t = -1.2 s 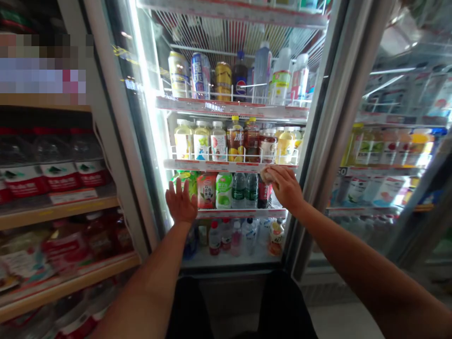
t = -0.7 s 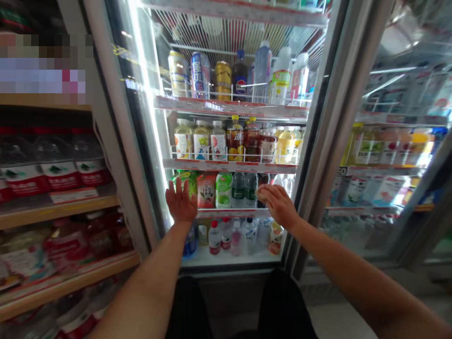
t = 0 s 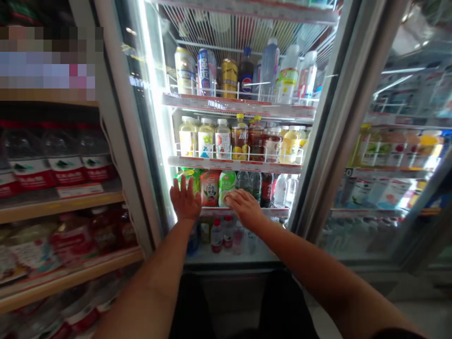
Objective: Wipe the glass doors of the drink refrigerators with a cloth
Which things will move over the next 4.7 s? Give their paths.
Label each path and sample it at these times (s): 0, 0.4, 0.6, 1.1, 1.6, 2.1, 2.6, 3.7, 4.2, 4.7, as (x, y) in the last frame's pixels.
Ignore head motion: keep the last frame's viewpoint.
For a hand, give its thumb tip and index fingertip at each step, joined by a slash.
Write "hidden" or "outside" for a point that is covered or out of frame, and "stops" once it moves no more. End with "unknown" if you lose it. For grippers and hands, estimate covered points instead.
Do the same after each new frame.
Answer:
small beige patterned cloth: (230, 200) (220, 191) (215, 177) (238, 148) (252, 172) (279, 171) (268, 197) (224, 186) (232, 157) (248, 139)
left hand: (198, 193)/(191, 178) (199, 193)/(192, 179) (198, 193)/(192, 179) (199, 193)/(192, 179) (199, 192)/(191, 178) (198, 193)/(191, 178) (198, 193)/(191, 178) (225, 203)/(230, 187) (224, 171)/(232, 155) (237, 158)/(249, 139)
right hand: (232, 209)/(224, 203) (221, 199)/(213, 192) (221, 184)/(212, 176) (241, 161)/(231, 150) (259, 174)/(250, 164) (282, 177)/(275, 166) (271, 203)/(261, 196) (243, 179)/(241, 161) (259, 186)/(269, 152) (264, 190)/(268, 153)

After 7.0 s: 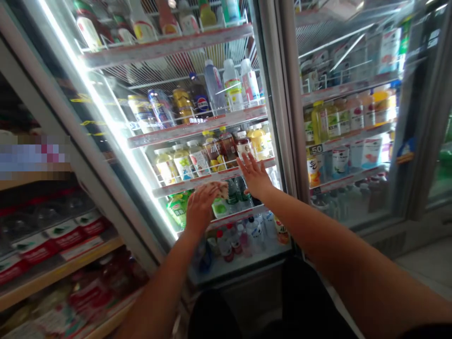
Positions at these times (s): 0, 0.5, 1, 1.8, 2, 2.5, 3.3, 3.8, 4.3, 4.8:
small beige patterned cloth: (219, 191) (213, 177) (216, 169) (224, 136) (238, 144) (219, 139) (215, 176) (233, 199) (234, 196) (229, 178)
left hand: (211, 204)/(220, 192) (205, 190)/(212, 178) (209, 183)/(216, 171) (216, 152)/(223, 138) (222, 150)/(232, 139) (215, 152)/(220, 140) (211, 188)/(217, 176) (226, 208)/(236, 201) (224, 197)/(235, 189) (219, 179)/(230, 169)

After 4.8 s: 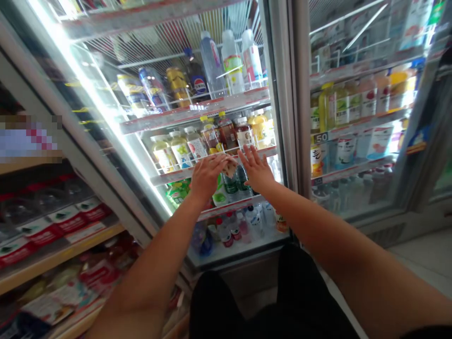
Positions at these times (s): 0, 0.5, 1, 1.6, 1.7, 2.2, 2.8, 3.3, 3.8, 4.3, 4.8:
small beige patterned cloth: (227, 166) (225, 132) (223, 124) (226, 154) (218, 151) (216, 157) (233, 182) (211, 181) (221, 184) (225, 176) (225, 180)
left hand: (217, 167)/(228, 157) (218, 139)/(226, 127) (220, 132)/(226, 121) (215, 156)/(224, 147) (210, 156)/(219, 146) (211, 168)/(219, 156) (221, 185)/(233, 177) (213, 186)/(211, 177) (211, 190)/(207, 175) stops

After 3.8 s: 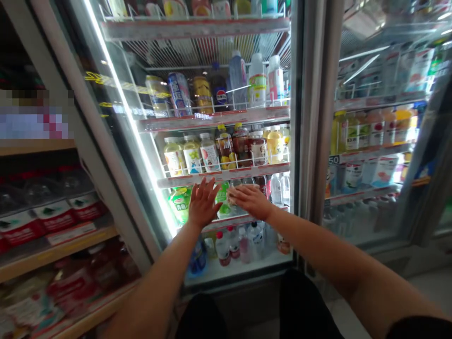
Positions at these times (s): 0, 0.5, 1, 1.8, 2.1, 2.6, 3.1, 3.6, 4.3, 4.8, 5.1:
small beige patterned cloth: (234, 196) (239, 188) (238, 192) (234, 204) (234, 189) (239, 176) (235, 183) (224, 175) (226, 177) (243, 173) (246, 188)
right hand: (237, 201)/(227, 198) (243, 195)/(233, 189) (241, 201)/(232, 198) (236, 211)/(227, 208) (238, 196)/(229, 193) (242, 184)/(233, 180) (242, 185)/(229, 178) (229, 179)/(216, 172) (228, 181)/(217, 176) (247, 181)/(235, 175) (251, 190)/(239, 187)

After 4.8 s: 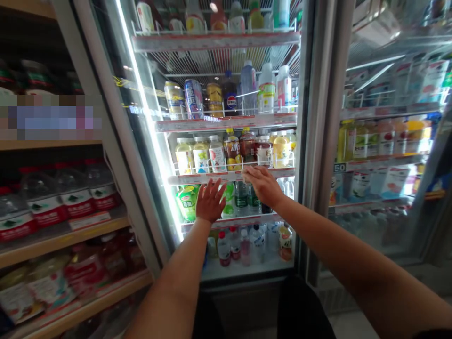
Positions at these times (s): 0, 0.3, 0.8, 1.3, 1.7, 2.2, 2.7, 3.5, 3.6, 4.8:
small beige patterned cloth: (249, 174) (251, 189) (245, 168) (231, 158) (233, 167) (242, 184) (255, 179) (251, 203) (249, 204) (237, 190)
right hand: (252, 182)/(241, 176) (256, 191)/(244, 187) (250, 175)/(238, 168) (232, 171)/(222, 164) (235, 176)/(224, 169) (245, 186)/(235, 181) (262, 184)/(250, 178) (256, 212)/(245, 207) (253, 214)/(243, 208) (240, 197)/(230, 193)

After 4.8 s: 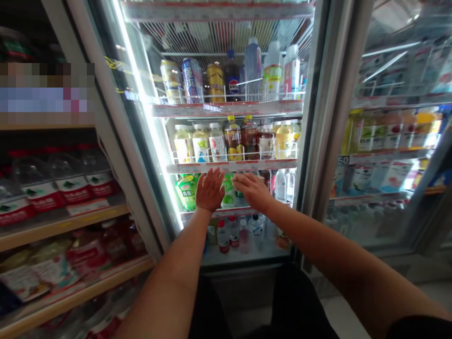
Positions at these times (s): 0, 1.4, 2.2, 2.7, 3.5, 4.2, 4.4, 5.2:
small beige patterned cloth: (238, 181) (226, 154) (249, 156) (262, 160) (263, 173) (240, 195) (237, 201) (232, 184)
right hand: (240, 188)/(231, 184) (228, 164)/(219, 157) (253, 165)/(241, 159) (266, 167)/(254, 161) (264, 180)/(255, 177) (242, 202)/(233, 199) (236, 205)/(229, 201) (233, 186)/(224, 183)

